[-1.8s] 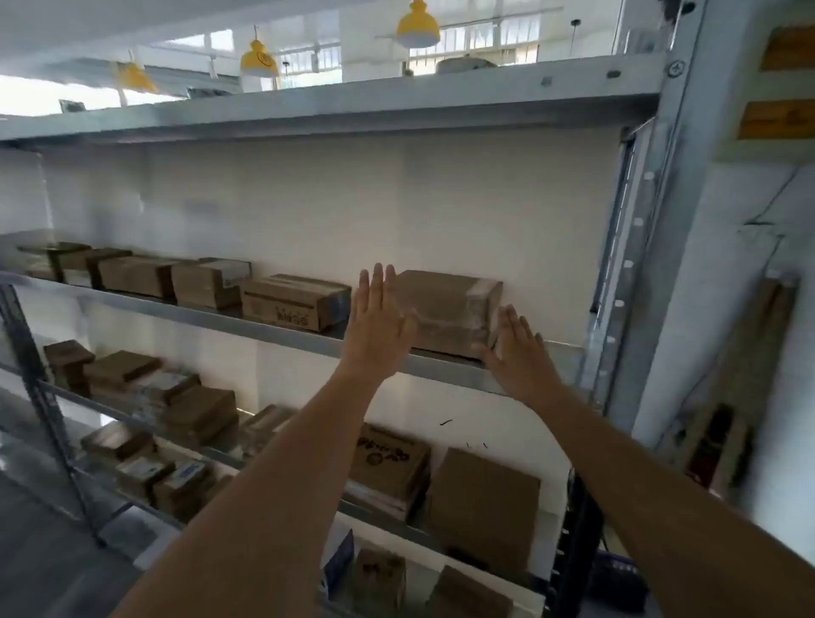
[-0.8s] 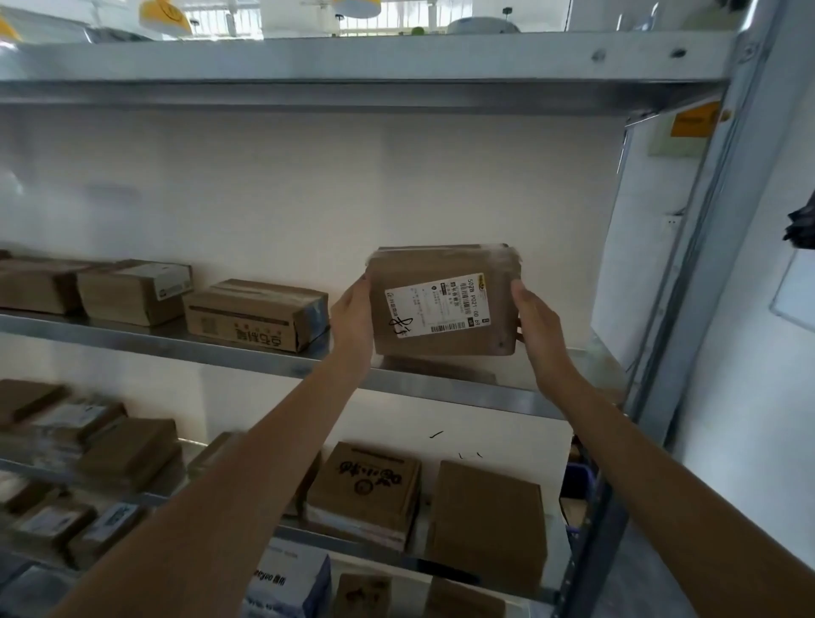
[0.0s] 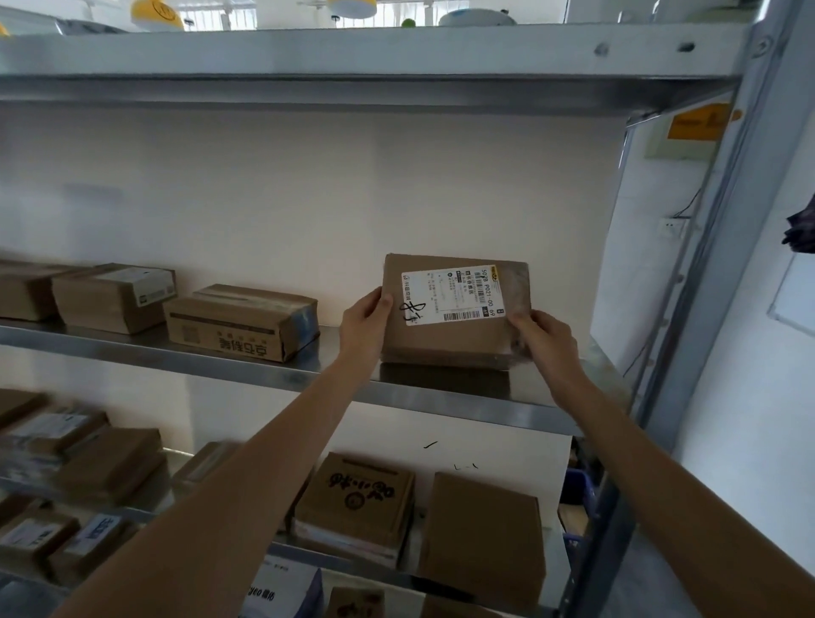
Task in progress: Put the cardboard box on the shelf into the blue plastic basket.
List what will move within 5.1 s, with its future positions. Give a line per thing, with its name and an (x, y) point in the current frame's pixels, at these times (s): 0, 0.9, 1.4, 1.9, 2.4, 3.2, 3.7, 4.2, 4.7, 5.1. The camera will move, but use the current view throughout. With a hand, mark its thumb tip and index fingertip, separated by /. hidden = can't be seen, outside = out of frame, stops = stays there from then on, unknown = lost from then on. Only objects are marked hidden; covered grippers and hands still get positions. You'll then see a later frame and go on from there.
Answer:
large cardboard box with clear tape: (455, 310) (458, 336) (474, 333) (529, 340) stops
cardboard box with blue tape: (241, 322) (241, 322) (241, 322) (241, 322) (244, 320) (250, 305) (266, 301) (294, 326) (306, 326) (339, 331)
left hand: (387, 290)/(390, 285) (397, 309)/(402, 329) (407, 313)/(404, 311) (184, 296)/(175, 272) (191, 315)/(193, 304) (175, 294)/(186, 291) (151, 282)/(179, 292) (190, 307)/(209, 318) (185, 306)/(196, 308) (30, 253)/(36, 245)
right hand: (512, 306)/(510, 312) (505, 334)/(509, 351) (504, 332)/(530, 345) (254, 320)/(306, 301) (261, 333)/(297, 320) (281, 305)/(292, 297) (302, 299)/(297, 304) (317, 315)/(312, 330) (321, 310)/(351, 312) (159, 265)/(182, 242)

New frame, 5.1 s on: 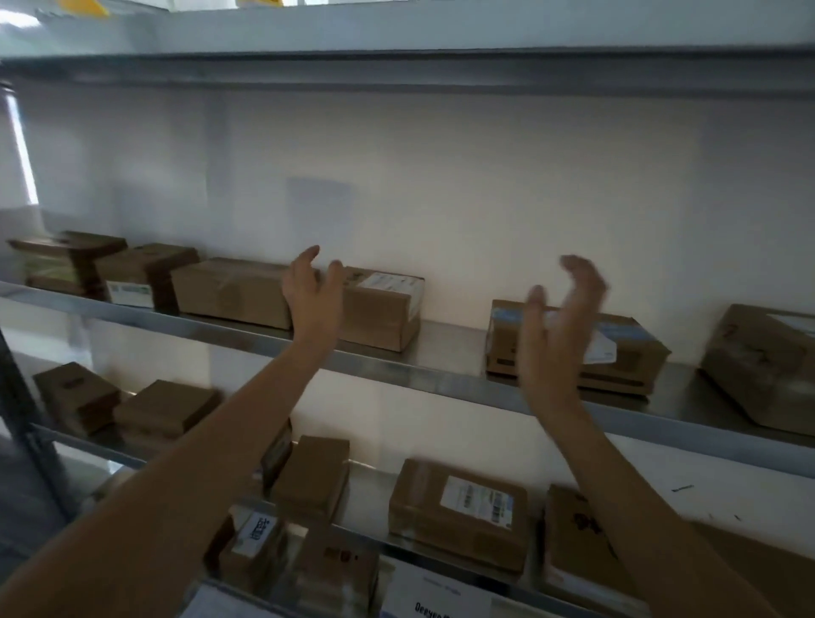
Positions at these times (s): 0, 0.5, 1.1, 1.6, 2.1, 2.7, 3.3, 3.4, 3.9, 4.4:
cardboard box with handwritten number and corner label: (379, 308) (373, 304) (364, 276) (345, 266) (364, 286) (381, 313) stops
long flat cardboard box with white note: (233, 292) (233, 292) (233, 292) (233, 292) (233, 292) (233, 292) (243, 286) (239, 270) (255, 266) (240, 278)
left hand: (340, 262)/(326, 251) (328, 278)/(342, 282) (321, 275)/(342, 277) (306, 291)/(308, 276) (315, 285)/(330, 277) (273, 278)/(270, 247) (173, 261)/(180, 261) (160, 255)/(183, 256) (177, 253)/(191, 242) (173, 239)/(191, 230)
right hand: (537, 288)/(560, 261) (397, 295)/(419, 297) (364, 283)/(399, 260) (360, 290)/(389, 276) (387, 303)/(408, 288) (347, 303)/(367, 276) (251, 278)/(296, 269) (253, 262)/(289, 263) (276, 283)/(301, 267) (251, 264)/(308, 267)

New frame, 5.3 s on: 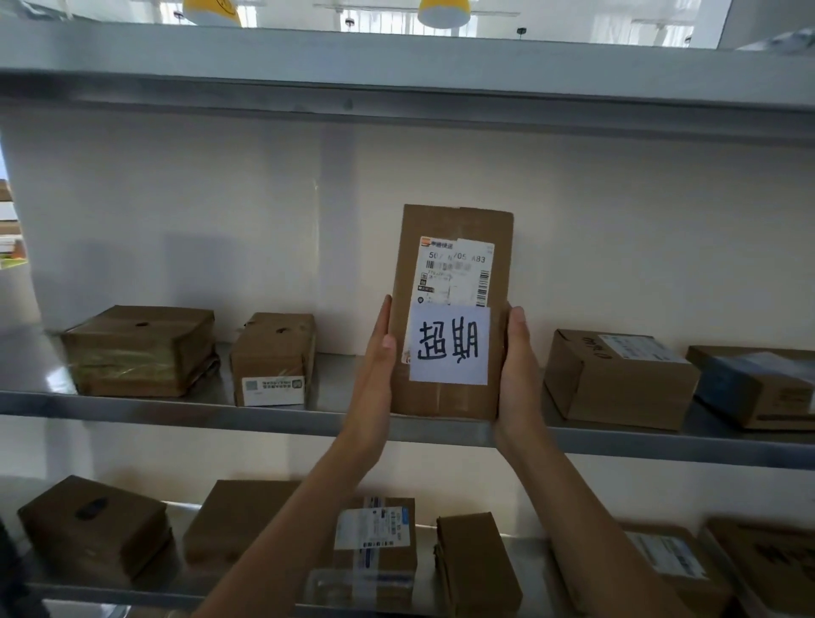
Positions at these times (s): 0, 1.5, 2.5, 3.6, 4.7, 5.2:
long flat cardboard box with white note: (452, 312) (638, 429) outside hidden outside outside
left hand: (395, 337)/(396, 300) (557, 417)/(562, 404) outside unknown
right hand: (508, 309)/(478, 306) (707, 458)/(659, 451) outside unknown

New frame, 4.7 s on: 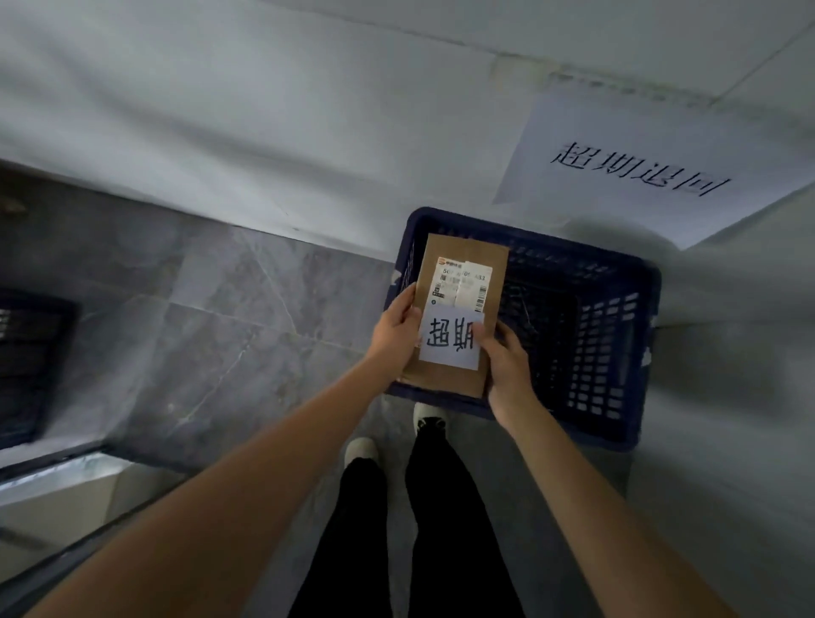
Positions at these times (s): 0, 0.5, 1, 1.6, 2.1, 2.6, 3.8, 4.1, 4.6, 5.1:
long flat cardboard box with white note: (455, 315) (443, 305) (433, 297) (415, 295) hidden hidden hidden hidden hidden hidden
left hand: (415, 304)/(412, 284) (415, 307)/(414, 291) (423, 322)/(413, 299) (377, 309)/(380, 281) outside unknown
right hand: (469, 325)/(479, 319) (450, 313)/(455, 309) (439, 306)/(444, 303) (416, 281)/(423, 247) outside unknown

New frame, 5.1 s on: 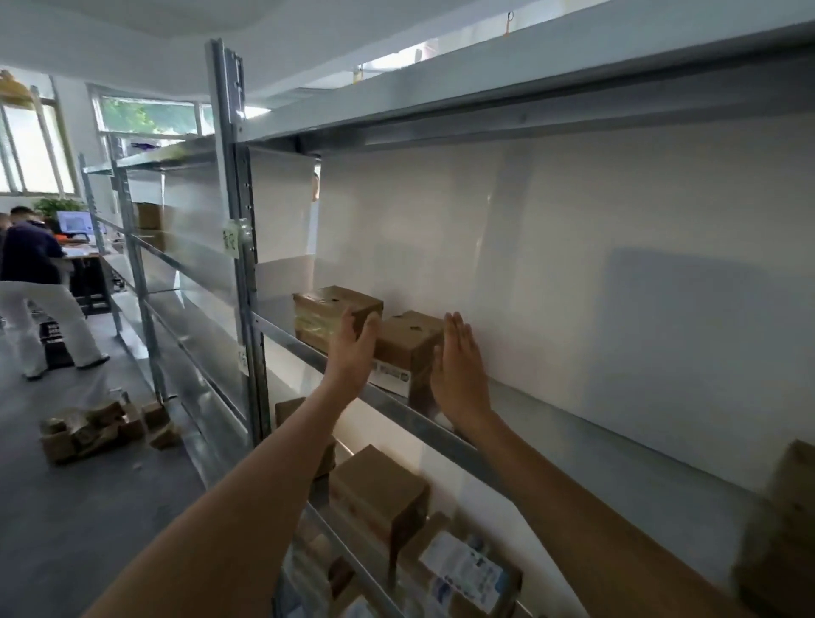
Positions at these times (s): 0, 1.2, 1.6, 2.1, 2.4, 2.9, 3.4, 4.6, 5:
small cardboard box with wraparound label: (407, 356) (428, 319) (434, 333) (441, 332) (436, 336) (436, 363) (446, 366) stops
yellow-taped cardboard box with pink note: (331, 317) (331, 317) (331, 317) (331, 317) (331, 317) (331, 317) (331, 317) (314, 285) (308, 263)
left hand: (380, 308)/(374, 306) (389, 318)/(406, 319) (395, 313)/(416, 326) (412, 308)/(397, 307) (411, 293)/(419, 299) (400, 328)/(423, 344) (303, 261)/(301, 238) (278, 259)/(296, 266) (269, 271)/(291, 273)
right hand: (436, 342)/(449, 312) (438, 325)/(436, 328) (443, 301)/(467, 302) (426, 329)/(503, 343) (405, 355)/(442, 322) (413, 362)/(442, 357) (341, 319)/(375, 285) (317, 284)/(339, 277) (276, 264)/(345, 275)

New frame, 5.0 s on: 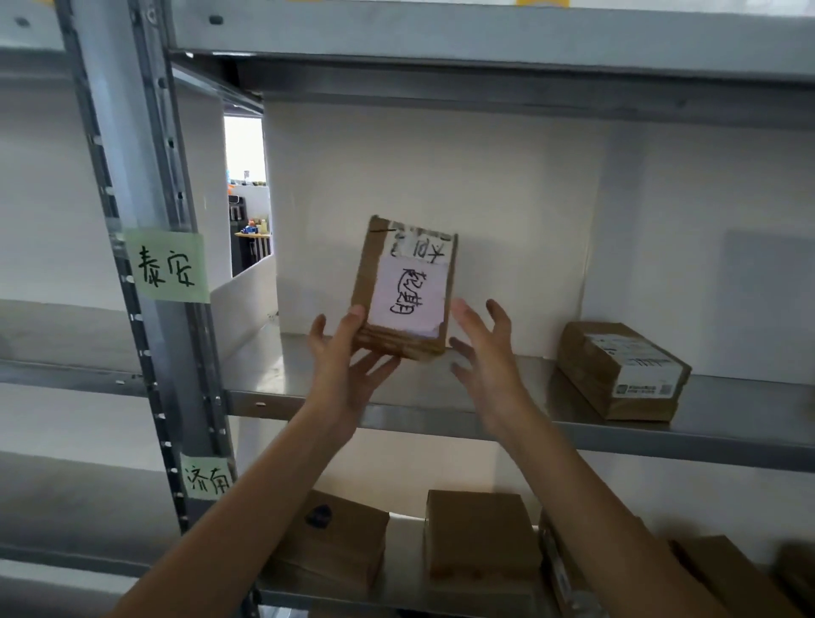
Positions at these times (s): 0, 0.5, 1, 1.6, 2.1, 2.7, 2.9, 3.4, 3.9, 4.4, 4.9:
yellow-taped cardboard box with pink note: (406, 287) (414, 308) (439, 305) (669, 284) outside outside outside outside hidden hidden hidden
left hand: (368, 314)/(346, 307) (355, 296)/(353, 282) (382, 312)/(386, 285) (585, 285)/(585, 258) outside outside outside outside unknown
right hand: (445, 302)/(481, 296) (455, 317)/(471, 292) (481, 305)/(478, 281) (731, 278)/(723, 251) outside outside outside unknown

